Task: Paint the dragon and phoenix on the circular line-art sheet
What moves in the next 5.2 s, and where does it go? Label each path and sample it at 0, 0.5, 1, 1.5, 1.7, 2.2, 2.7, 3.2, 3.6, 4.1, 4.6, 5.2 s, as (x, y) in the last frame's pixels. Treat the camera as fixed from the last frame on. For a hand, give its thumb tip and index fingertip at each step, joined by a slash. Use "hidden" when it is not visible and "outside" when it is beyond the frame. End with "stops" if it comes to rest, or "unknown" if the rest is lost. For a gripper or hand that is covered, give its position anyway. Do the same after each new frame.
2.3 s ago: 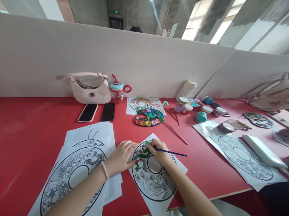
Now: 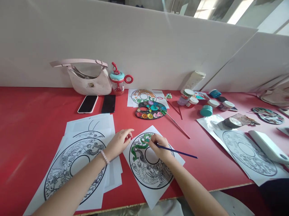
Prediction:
dark blue paintbrush: (173, 151) (169, 149) (165, 148) (164, 148) (163, 148) (163, 149) (161, 149) (162, 149) (162, 150) stops

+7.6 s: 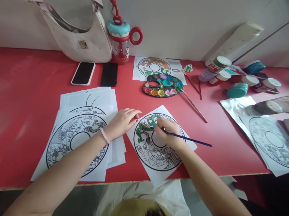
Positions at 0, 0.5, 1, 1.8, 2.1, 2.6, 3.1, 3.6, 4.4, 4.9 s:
dark blue paintbrush: (180, 136) (180, 138) (179, 138) (180, 139) (182, 139) (181, 141) (181, 141) (185, 139) (183, 140) (187, 141)

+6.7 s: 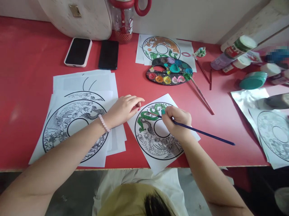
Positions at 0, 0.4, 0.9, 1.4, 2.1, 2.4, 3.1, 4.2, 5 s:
dark blue paintbrush: (196, 130) (200, 130) (200, 130) (199, 132) (200, 133) (199, 133) (196, 132) (186, 136) (186, 135)
right hand: (165, 114)/(177, 122) (166, 113)/(177, 123) (166, 114)/(178, 123) (165, 114)/(177, 124) (166, 114)/(177, 124) (164, 115)/(177, 123) (164, 115)/(175, 124) (156, 120)/(168, 128) (158, 118)/(170, 127)

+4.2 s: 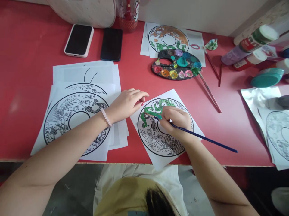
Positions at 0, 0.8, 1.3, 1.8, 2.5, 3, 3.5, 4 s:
dark blue paintbrush: (194, 134) (195, 133) (194, 133) (192, 130) (197, 131) (201, 131) (211, 109) (222, 80)
line-art sheet with green-painted dragon: (165, 126) (165, 126) (165, 126) (165, 126) (165, 126) (165, 126) (161, 132) (161, 130)
right hand: (162, 116)/(175, 125) (164, 113)/(177, 124) (164, 113)/(178, 123) (167, 114)/(182, 123) (169, 112)/(182, 123) (172, 110)/(182, 121) (190, 92)/(191, 99) (218, 66)/(216, 75)

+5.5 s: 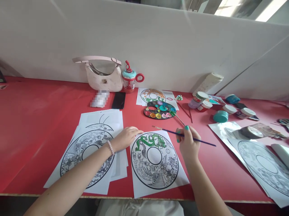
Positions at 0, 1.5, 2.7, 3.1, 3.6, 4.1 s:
dark blue paintbrush: (184, 136) (167, 151) (171, 152) (171, 152) (170, 152) (175, 151)
right hand: (184, 126)/(180, 136) (161, 141)/(163, 152) (164, 141)/(166, 153) (165, 142)/(167, 153) (165, 141)/(167, 154) (174, 141)/(171, 153)

